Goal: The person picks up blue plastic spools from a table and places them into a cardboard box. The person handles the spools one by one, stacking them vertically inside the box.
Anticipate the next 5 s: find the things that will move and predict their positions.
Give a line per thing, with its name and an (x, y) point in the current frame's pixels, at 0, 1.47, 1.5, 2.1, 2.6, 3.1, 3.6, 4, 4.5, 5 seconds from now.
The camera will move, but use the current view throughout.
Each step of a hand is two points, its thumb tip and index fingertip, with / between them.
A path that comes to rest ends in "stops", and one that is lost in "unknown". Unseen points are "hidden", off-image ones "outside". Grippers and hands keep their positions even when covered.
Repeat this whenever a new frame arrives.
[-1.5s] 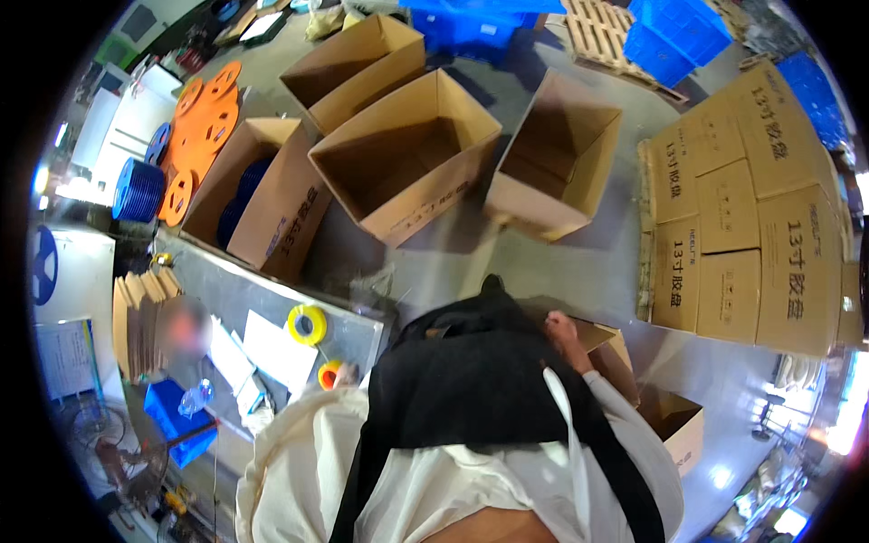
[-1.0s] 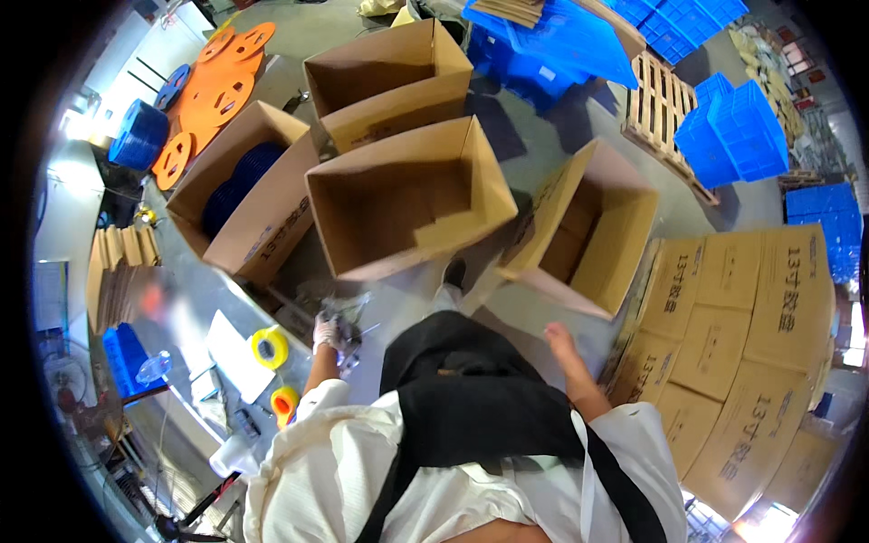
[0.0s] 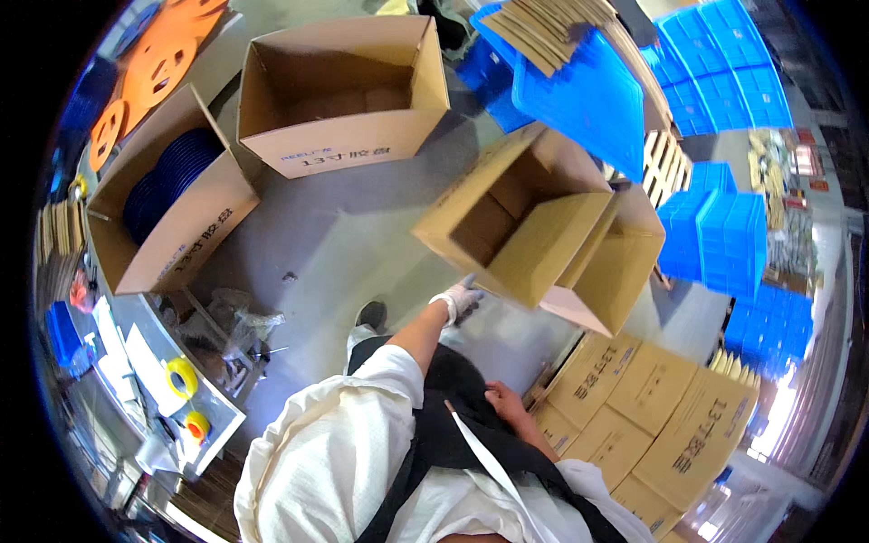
empty open cardboard box: (516, 217) (547, 245) stops
empty open cardboard box: (342, 95) (450, 167) (456, 170) (169, 106) stops
left hand: (481, 297)/(474, 278) (496, 239)/(485, 222) (497, 241)/(486, 223) (204, 323)/(239, 282) (160, 303)/(174, 290) (82, 321)/(83, 288) (109, 208)/(123, 173) (101, 142)/(123, 111) (185, 94)/(187, 111) (233, 101)/(247, 110)
right hand: (486, 395)/(487, 385) (482, 338)/(479, 334) (484, 340)/(481, 336) (499, 189)/(371, 171) (136, 283)/(137, 317) (134, 233)/(152, 239) (164, 6)/(135, 51) outside/(209, 13) outside/(236, 9) unknown

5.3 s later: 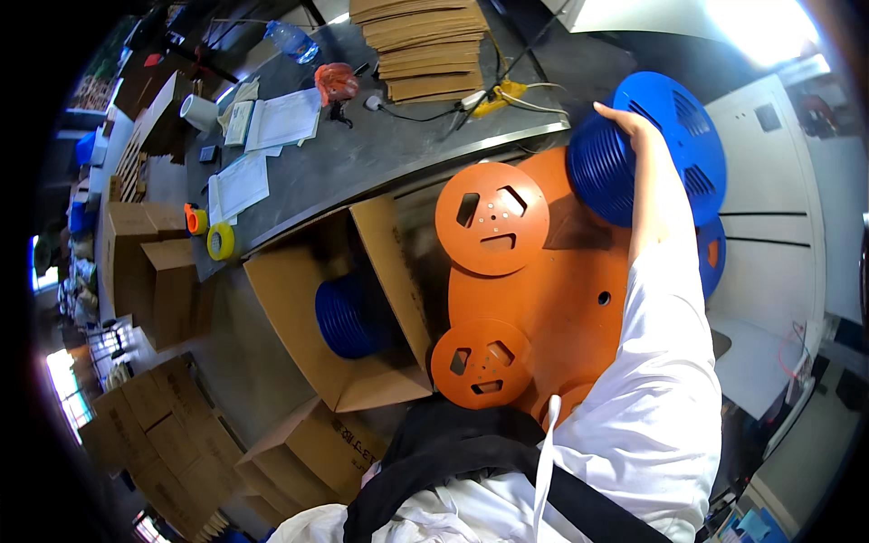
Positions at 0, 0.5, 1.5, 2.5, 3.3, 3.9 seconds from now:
stack of blue plastic spools: (659, 149) (664, 151) (383, 377) (402, 439) (423, 434) (408, 424)
left hand: (383, 459)/(382, 453) (389, 471)/(387, 463) (297, 394)/(297, 382) (314, 438)/(321, 441) (256, 452)/(260, 438) (287, 425)/(275, 404)
right hand: (591, 107)/(618, 121) (583, 149)/(587, 150) (440, 489)/(421, 459) (479, 528)/(450, 498) (447, 524)/(428, 500) (442, 542)/(427, 524)

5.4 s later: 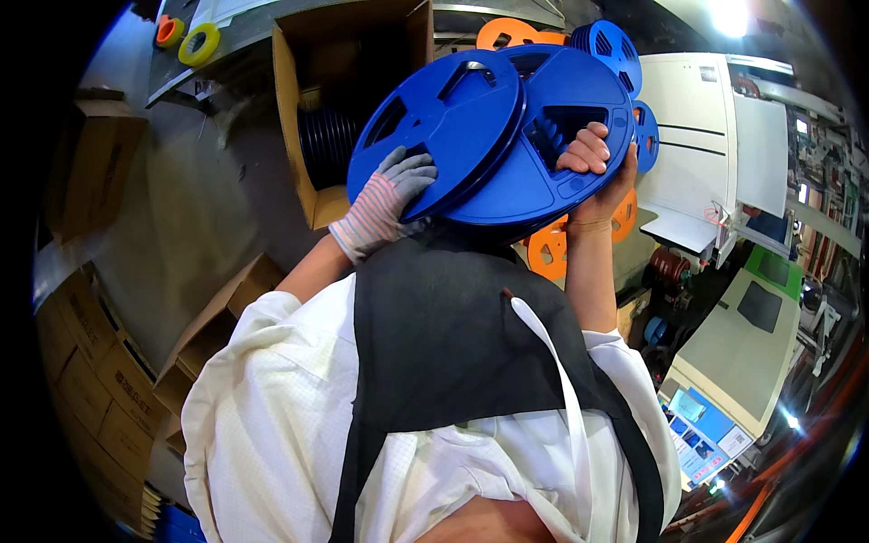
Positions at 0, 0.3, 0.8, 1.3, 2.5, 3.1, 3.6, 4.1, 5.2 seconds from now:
stack of blue plastic spools: (543, 136) (535, 153) (512, 166) (519, 154) (517, 151) (535, 171) (554, 178) (562, 170) (548, 181)
small bunch of blue plastic spools: (437, 133) (443, 122) (335, 111) (327, 107) (409, 133) (374, 129) (358, 145) (359, 100) (363, 75)
left hand: (423, 214)/(436, 180) (411, 194)/(413, 167) (248, 165)/(263, 158) (245, 143)/(267, 142) (407, 218)/(419, 161) (310, 141)/(313, 129) (285, 179)/(286, 171) (362, 90)/(354, 83) (356, 64)/(348, 61)
right hand: (637, 148)/(607, 133) (615, 131)/(577, 105) (592, 181)/(571, 165) (605, 185)/(585, 166) (621, 168)/(596, 151) (598, 168)/(574, 151) (604, 190)/(585, 174) (604, 195)/(587, 180) (587, 215)/(572, 206)

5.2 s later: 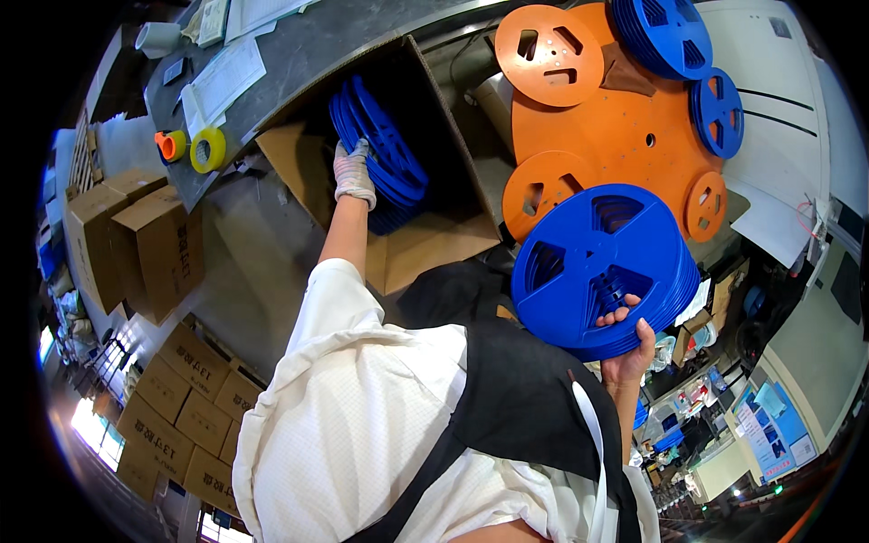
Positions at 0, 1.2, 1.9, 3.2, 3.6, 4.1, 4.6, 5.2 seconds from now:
stack of blue plastic spools: (603, 269) (600, 276) (598, 267) (600, 287) (601, 314) (606, 299) (623, 281) (644, 263)
blue plastic spool: hidden hidden hidden hidden (405, 322) (395, 315) (391, 334) (534, 238)
left hand: (365, 138)/(357, 132) (352, 147)/(340, 142) (366, 182)/(344, 185) (533, 269)/(500, 218) (418, 325)/(477, 276) (372, 313)/(447, 275) (370, 339)/(444, 312) (452, 266)/(510, 250)
right hand: (641, 319)/(630, 295) (638, 324)/(627, 300) (660, 303)/(641, 284) (710, 356)/(666, 344) (655, 342)/(630, 324) (696, 360)/(668, 339) (704, 330)/(682, 310) (643, 320)/(639, 289)

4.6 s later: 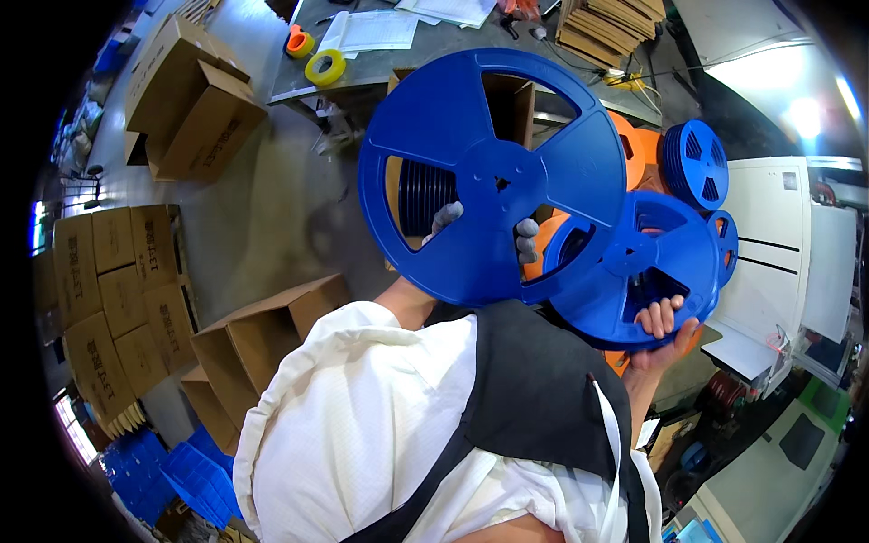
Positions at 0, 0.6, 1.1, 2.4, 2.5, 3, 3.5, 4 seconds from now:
stack of blue plastic spools: (635, 269) (649, 273) (649, 279) (630, 272) (627, 272) (613, 276) (611, 284) (643, 264)
blue plastic spool: (494, 176) (572, 230) (578, 229) (554, 190) (546, 185) (432, 149) (455, 140) (473, 132)
left hand: (449, 197)/(522, 202) (533, 186)/(565, 211) (597, 112)/(581, 114) (453, 166)/(479, 161) (447, 166)/(471, 160) (413, 161)/(412, 155) (440, 155)/(436, 143) (461, 191)/(449, 168)
right hand: (696, 318)/(678, 302) (642, 317)/(639, 300) (637, 324)/(635, 307) (648, 279)/(641, 267) (647, 281)/(640, 269) (642, 302)/(639, 289) (633, 314)/(631, 302) (698, 355)/(678, 338)

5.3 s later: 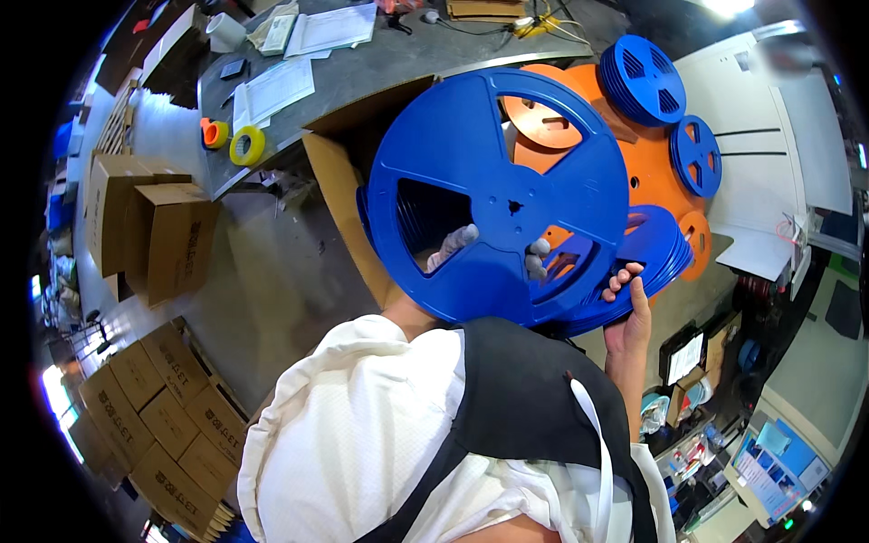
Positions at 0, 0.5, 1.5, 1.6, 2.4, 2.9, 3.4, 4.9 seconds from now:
stack of blue plastic spools: (631, 265) (634, 249) (642, 245) (644, 240) (592, 248) (583, 248) (598, 247) (640, 260)
blue plastic spool: (501, 200) (510, 216) (514, 218) (520, 214) (402, 201) (374, 172) (395, 161) hidden
left hand: (473, 228)/(534, 222) (475, 231)/(530, 236) (399, 167)/(416, 154) (402, 196)/(423, 180) (356, 222)/(351, 206) (365, 185)/(353, 178) (401, 188)/(369, 176) (487, 219)/(552, 228)
right hand: (636, 279)/(632, 264) (614, 283)/(617, 260) (620, 272)/(624, 253) (623, 267)/(627, 251) (640, 249)/(625, 240) (624, 265)/(614, 255) (658, 275)/(631, 257) (638, 276)/(635, 258)

